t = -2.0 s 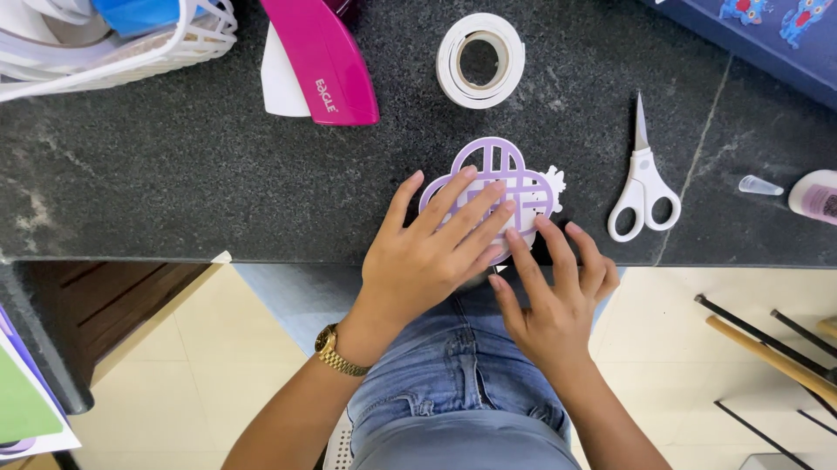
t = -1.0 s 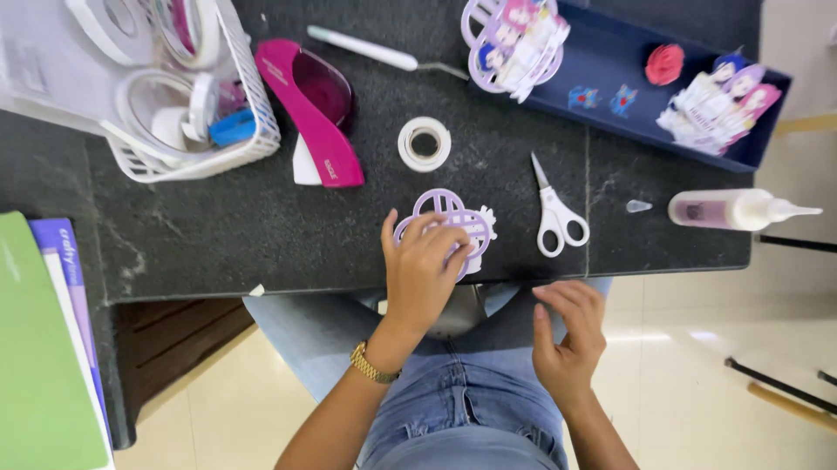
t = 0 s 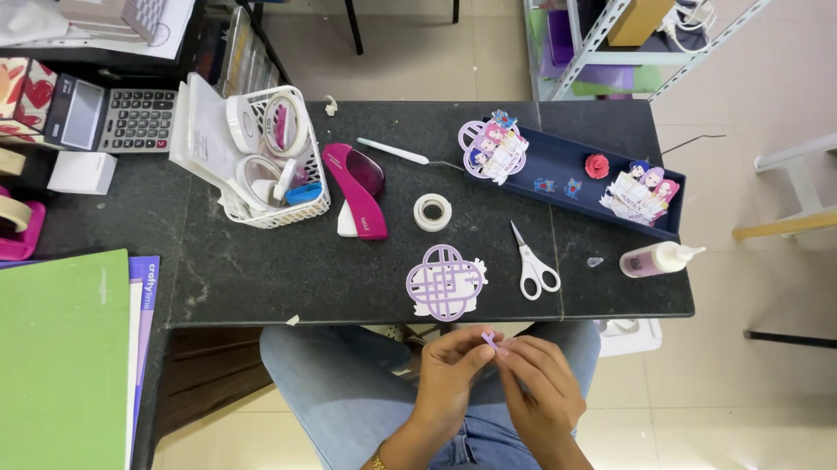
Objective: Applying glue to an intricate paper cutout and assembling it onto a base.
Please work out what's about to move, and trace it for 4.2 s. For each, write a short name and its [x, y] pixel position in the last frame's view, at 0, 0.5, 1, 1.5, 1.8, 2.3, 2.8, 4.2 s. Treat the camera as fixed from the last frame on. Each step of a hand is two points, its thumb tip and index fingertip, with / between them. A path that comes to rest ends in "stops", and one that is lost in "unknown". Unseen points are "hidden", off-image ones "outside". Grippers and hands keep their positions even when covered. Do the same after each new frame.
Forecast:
pink-labeled tacky glue bottle: [655, 258] [655, 258] [658, 256] [727, 311] [742, 332] [641, 332] [689, 453] outside
small lavender paper strip: [490, 341] [478, 341] [420, 338] [438, 349] [463, 371] [475, 399] [488, 425] [507, 455]
left hand: [493, 350]/[490, 334] [480, 347]/[475, 331] [419, 343]/[416, 322] [439, 354]/[438, 334] [465, 376]/[468, 353] [479, 400]/[481, 379] [493, 439]/[496, 410] outside/[516, 442]
right hand: [498, 353]/[498, 353] [547, 344]/[559, 331] [634, 262]/[663, 258] [739, 319]/[769, 302] [781, 341]/[785, 314] [633, 364]/[697, 322] outside/[695, 403] outside/[701, 444]

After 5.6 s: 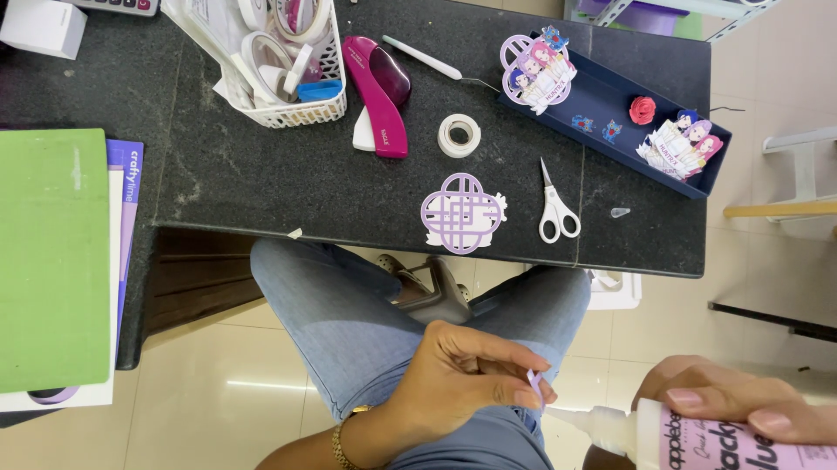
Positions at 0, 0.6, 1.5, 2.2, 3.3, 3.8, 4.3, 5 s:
pink-labeled tacky glue bottle: [713, 444] [722, 437] [719, 438] [715, 441] [697, 455] [698, 456] [684, 463] [687, 462]
right hand: outside/[761, 414] [776, 426]/[712, 395] [759, 403]/[673, 383] outside/[764, 410] [752, 447]/[681, 422] outside/[759, 446] outside/[757, 459] outside/[747, 456]

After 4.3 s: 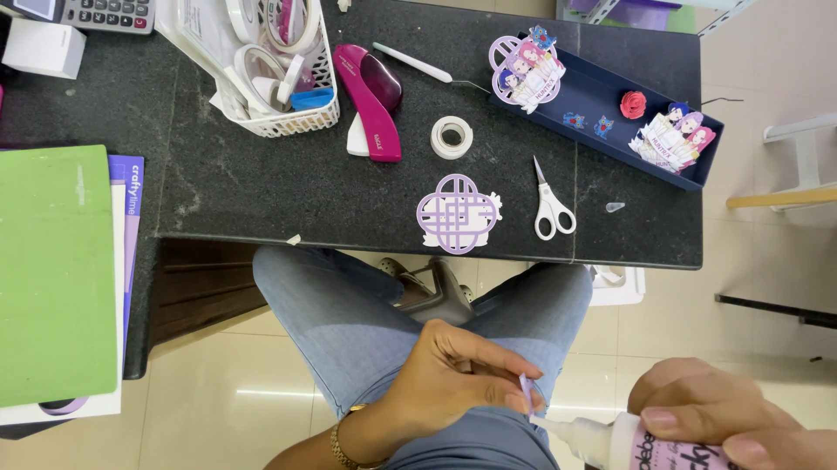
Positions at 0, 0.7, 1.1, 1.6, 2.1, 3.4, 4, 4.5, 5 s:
pink-labeled tacky glue bottle: [674, 450] [677, 450] [685, 444] [697, 432] [684, 445] outside [780, 251] [696, 220] [687, 219]
small lavender paper strip: [526, 394] [527, 395] [526, 396] [534, 400] [528, 397] [493, 369] [474, 304] [533, 310] hidden
left hand: [529, 405]/[536, 377] [530, 405]/[538, 378] [531, 406]/[539, 378] [535, 413]/[544, 385] [530, 409]/[539, 383] [501, 378]/[505, 345] [481, 314]/[481, 289] [516, 304]/[542, 281] [491, 293]/[548, 288]
right hand: outside/[743, 444] outside/[733, 441] outside/[736, 428] outside/[743, 404] outside/[739, 430] outside [753, 265]/[783, 264] [660, 221]/[731, 213] [612, 315]/[645, 303]

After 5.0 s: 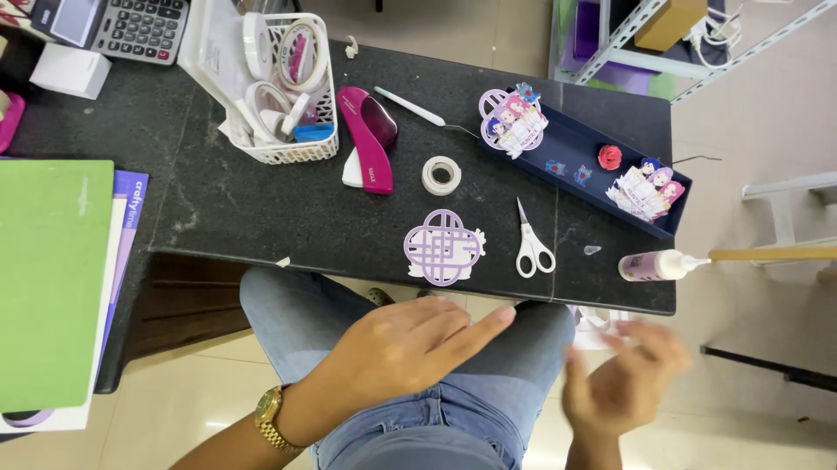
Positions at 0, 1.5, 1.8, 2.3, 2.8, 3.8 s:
small lavender paper strip: hidden hidden [470, 294] [453, 257] [455, 253] [455, 251]
left hand: [458, 315]/[507, 311] [453, 337]/[501, 335] [411, 276]/[410, 269] [441, 254]/[445, 239] [440, 250]/[452, 239] [438, 248]/[453, 236]
right hand: [572, 345]/[603, 335] [467, 356]/[477, 349] [474, 303]/[476, 298] [459, 258]/[459, 254] stops

